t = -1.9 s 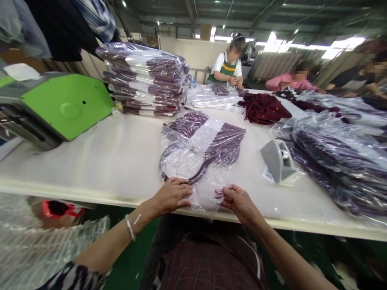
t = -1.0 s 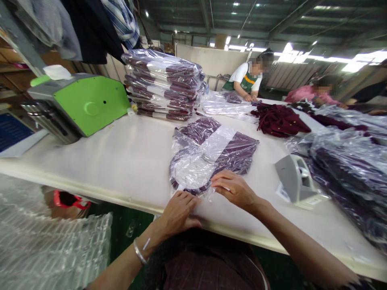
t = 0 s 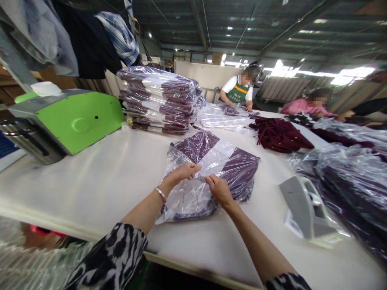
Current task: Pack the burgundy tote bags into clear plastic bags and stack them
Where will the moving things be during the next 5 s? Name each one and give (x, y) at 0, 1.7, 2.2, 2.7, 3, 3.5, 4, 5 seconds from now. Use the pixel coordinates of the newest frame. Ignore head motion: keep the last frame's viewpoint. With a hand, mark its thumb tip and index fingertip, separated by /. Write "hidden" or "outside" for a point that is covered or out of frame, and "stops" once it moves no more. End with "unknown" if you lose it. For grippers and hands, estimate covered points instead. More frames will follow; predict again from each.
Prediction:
left hand: (203, 164)/(199, 172) (205, 177)/(199, 178) (201, 172)/(201, 172) (201, 171)/(200, 171) (199, 171)/(199, 171) (201, 173)/(198, 170) (199, 172)/(197, 170) (198, 171)/(196, 171)
right hand: (206, 177)/(207, 184) (335, 218)/(331, 220) unknown

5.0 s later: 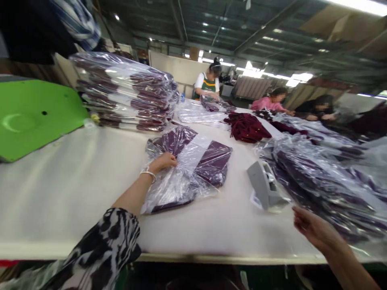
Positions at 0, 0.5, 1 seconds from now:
right hand: (290, 208)/(294, 209) (195, 175)/(194, 173) (177, 167)/(176, 162)

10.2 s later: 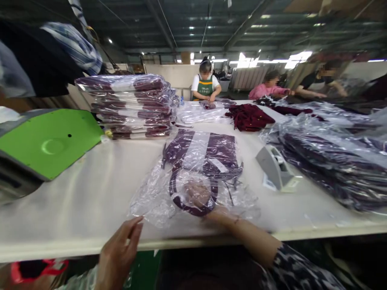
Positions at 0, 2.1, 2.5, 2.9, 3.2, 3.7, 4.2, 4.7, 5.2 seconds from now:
left hand: (142, 227)/(143, 218) (187, 178)/(186, 162) (176, 186)/(180, 174) (165, 206)/(172, 196) (165, 194)/(165, 189) (177, 210)/(176, 220) (178, 210)/(185, 206) (193, 214)/(195, 209) (184, 208)/(185, 194)

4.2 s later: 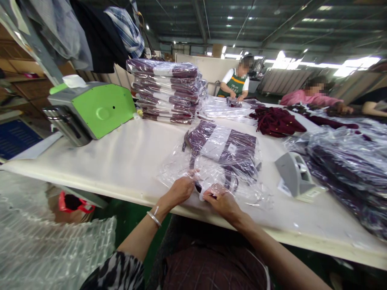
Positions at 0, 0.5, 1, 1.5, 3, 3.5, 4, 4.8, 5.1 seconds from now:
burgundy tote in clear plastic bag: (219, 157) (219, 156) (215, 158) (214, 156) (216, 157) (215, 155) (216, 156) (220, 164) (217, 165)
left hand: (194, 185)/(201, 184) (208, 191)/(210, 188) (198, 187)/(200, 176) (176, 173)/(163, 163) (260, 193)/(268, 188) unknown
right hand: (206, 195)/(205, 198) (211, 180)/(209, 183) (215, 172)/(215, 171) unknown

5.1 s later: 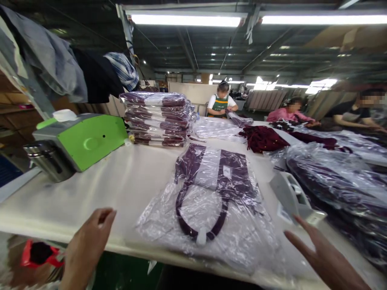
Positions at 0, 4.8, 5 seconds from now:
left hand: (127, 209)/(124, 208) (162, 215)/(154, 217) (158, 223)/(153, 228)

